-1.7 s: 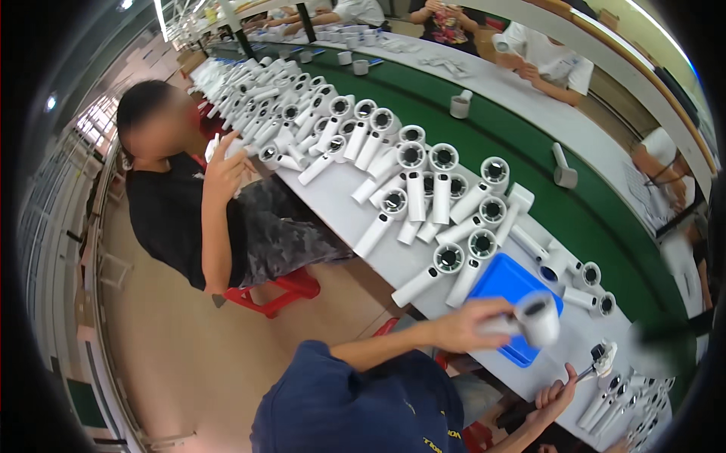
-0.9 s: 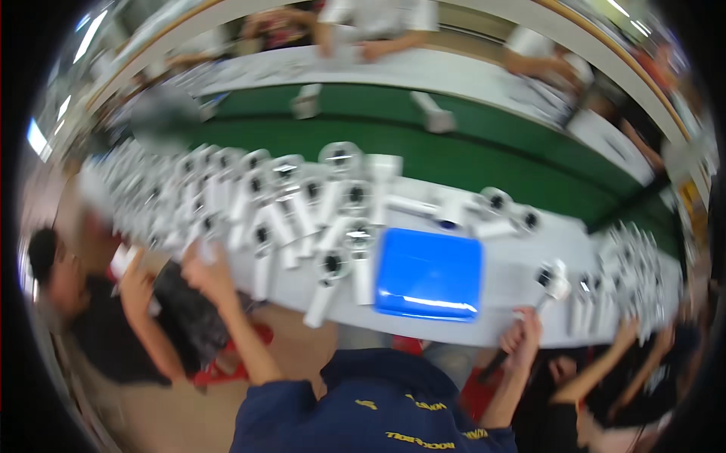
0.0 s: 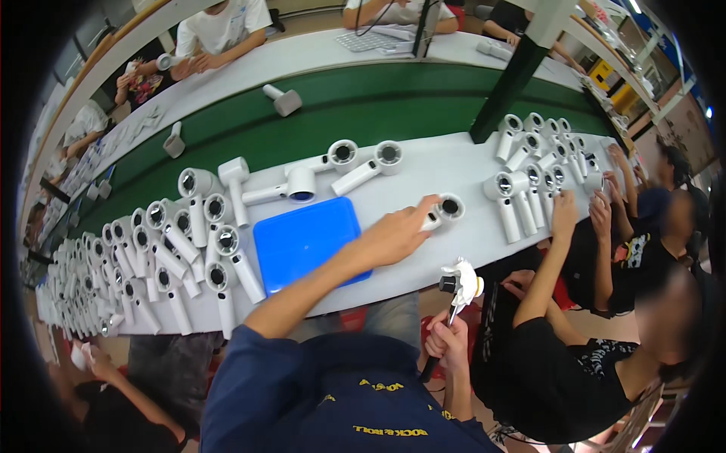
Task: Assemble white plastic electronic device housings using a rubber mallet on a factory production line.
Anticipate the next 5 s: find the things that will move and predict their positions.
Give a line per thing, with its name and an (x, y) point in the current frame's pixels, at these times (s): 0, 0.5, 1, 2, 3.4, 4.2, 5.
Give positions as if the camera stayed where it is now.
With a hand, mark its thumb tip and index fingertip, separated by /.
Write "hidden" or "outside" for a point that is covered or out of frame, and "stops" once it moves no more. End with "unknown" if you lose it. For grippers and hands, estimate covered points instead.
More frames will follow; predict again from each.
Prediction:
cloth-wrapped rubber mallet: (456, 306) (444, 243) (436, 240) (437, 228) (428, 239) (432, 258) (434, 244)
white handheld fan housing: (439, 214) (386, 229) (387, 231) (388, 230) (374, 258) (378, 272) (372, 280)
left hand: (429, 235)/(436, 208) (378, 243)/(380, 221) (376, 246)/(377, 223) (375, 244)/(376, 224) (351, 269)/(349, 231) (328, 274)/(345, 267) (356, 304)/(362, 272)
right hand: (440, 323)/(434, 328) (444, 258)/(431, 274) (445, 251)/(454, 268) (438, 237)/(448, 258) (405, 272)/(415, 263) (406, 286)/(417, 282) (408, 283)/(412, 250)

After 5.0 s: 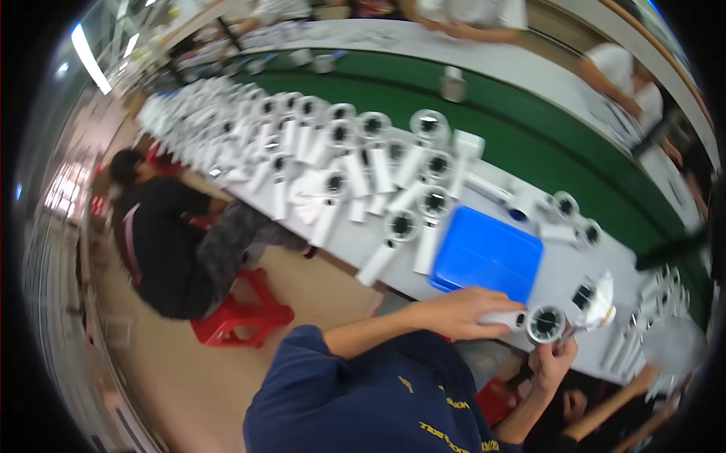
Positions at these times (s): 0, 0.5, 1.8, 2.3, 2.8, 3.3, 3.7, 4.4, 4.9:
cloth-wrapped rubber mallet: (576, 325) (574, 298) (538, 373) (533, 408) (551, 362) (567, 323) (568, 319) (578, 307) (620, 310)
white handheld fan housing: (524, 322) (280, 177) hidden hidden hidden hidden hidden hidden hidden
white handheld fan housing: (622, 328) (622, 328) (622, 328) (614, 308) (560, 290) (543, 284) stops
left hand: (506, 333)/(523, 311) (285, 207)/(286, 195) (580, 280)/(611, 277) (594, 323)/(604, 319) (543, 301)/(548, 283) (528, 294)/(543, 275) stops
right hand: (543, 342)/(553, 315) (558, 306)/(551, 297) (519, 379)/(514, 374) (516, 409)/(513, 406) (531, 370)/(527, 367) (566, 333)/(556, 342) (565, 328)/(560, 346) (580, 316)/(575, 338) (612, 320)/(595, 342)

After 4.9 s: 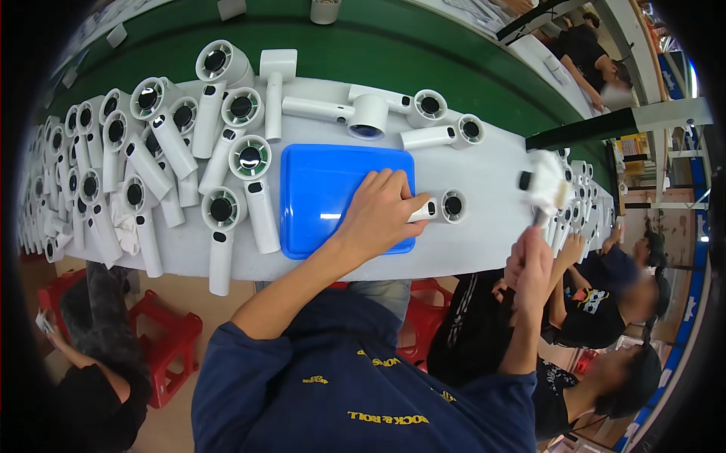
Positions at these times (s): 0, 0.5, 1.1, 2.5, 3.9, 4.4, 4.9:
cloth-wrapped rubber mallet: (539, 217) (480, 237) (503, 232) (532, 281) (503, 232) (532, 264) (533, 264)
white handheld fan housing: (433, 210) (436, 208) (439, 212) (470, 259) (441, 216) (458, 262) (466, 268)
left hand: (422, 222)/(430, 200) (423, 223)/(432, 198) (427, 226)/(435, 205) (445, 260)/(469, 236) (425, 227)/(438, 206) (442, 280)/(462, 247) (455, 285)/(470, 257)
right hand: (532, 229)/(519, 255) (496, 249)/(486, 270) (500, 247)/(478, 260) (511, 283)/(510, 251) (499, 246)/(480, 263) (504, 282)/(501, 245) (514, 267)/(512, 241)

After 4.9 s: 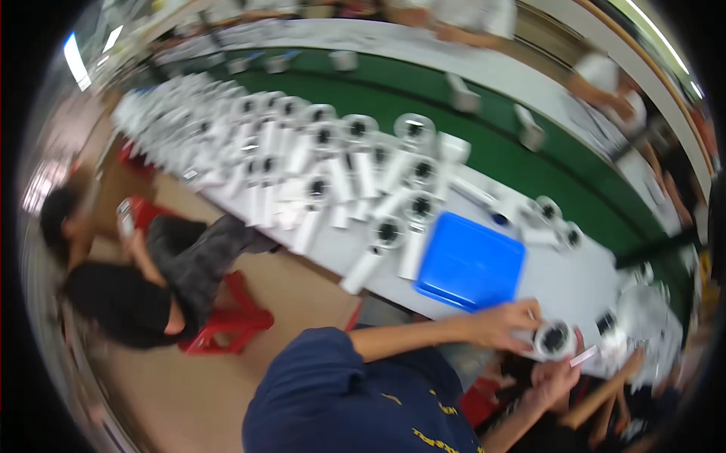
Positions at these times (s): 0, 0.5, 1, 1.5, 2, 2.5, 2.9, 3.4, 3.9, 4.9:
cloth-wrapped rubber mallet: (590, 354) (575, 298) (575, 301) (573, 303) (572, 300) (556, 312) (513, 389) (515, 381) (506, 378) (563, 330)
white handheld fan housing: (538, 340) (346, 213) (209, 152) (204, 145) (204, 159) hidden hidden hidden hidden hidden
white handheld fan housing: hidden hidden hidden hidden hidden hidden (603, 335) (591, 321) (580, 293) (533, 295)
left hand: (525, 352)/(543, 331) (343, 251)/(347, 236) (221, 144)/(215, 157) (226, 140)/(214, 151) (198, 159)/(195, 163) (317, 152)/(324, 147) (605, 324)/(606, 321) (582, 321)/(593, 319) (572, 308)/(575, 302) (521, 301)/(532, 285)
right hand: (574, 352)/(578, 334) (568, 304)/(558, 295) (564, 308)/(556, 300) (562, 313)/(555, 305) (564, 312)/(557, 305) (538, 323)/(535, 318) (494, 395)/(493, 391) (498, 388)/(496, 384) (489, 387)/(486, 382) (558, 344)/(541, 345)

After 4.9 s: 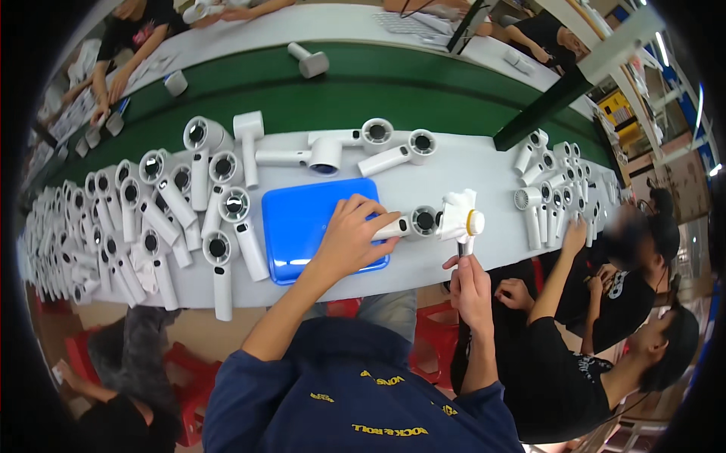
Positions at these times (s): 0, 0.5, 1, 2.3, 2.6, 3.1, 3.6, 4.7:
cloth-wrapped rubber mallet: (464, 242) (485, 241) (465, 227) (460, 240) (451, 243) (467, 230) (478, 210) (478, 212)
white handheld fan housing: (406, 225) (406, 224) (405, 224) (401, 225) (400, 223) (399, 226) (415, 215) (414, 211)
left hand: (395, 237)/(398, 216) (396, 241)/(401, 218) (395, 239)/(398, 217) (394, 242)/(397, 221) (393, 239)/(397, 216) (392, 242)/(394, 218) (416, 233)/(407, 215) (411, 227)/(404, 213)
right hand: (466, 260)/(448, 268) (472, 255)/(474, 273) (463, 248)/(474, 253) (464, 255)/(465, 277) (449, 256)/(453, 271) (470, 239)/(452, 253) (484, 212)/(466, 216) (485, 209)/(468, 217)

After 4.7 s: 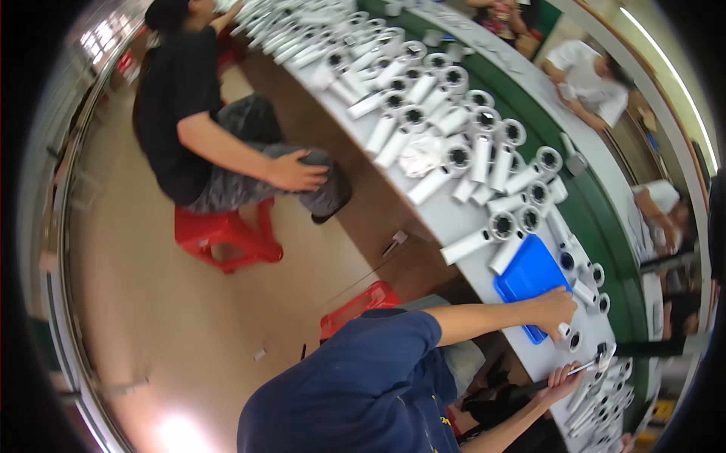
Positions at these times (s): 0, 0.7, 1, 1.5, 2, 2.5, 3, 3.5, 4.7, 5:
white handheld fan housing: (566, 332) (577, 321) (571, 291) (574, 298) (577, 292) (578, 298) (547, 318) (533, 339) (409, 77) hidden
left hand: (555, 338)/(560, 327) (565, 332)/(576, 315) (558, 305)/(575, 280) (560, 312)/(580, 284) (573, 316)/(577, 286) (580, 299)/(570, 313) (553, 305)/(544, 332) (538, 329)/(517, 349) (405, 93)/(428, 88) (407, 85)/(419, 76)

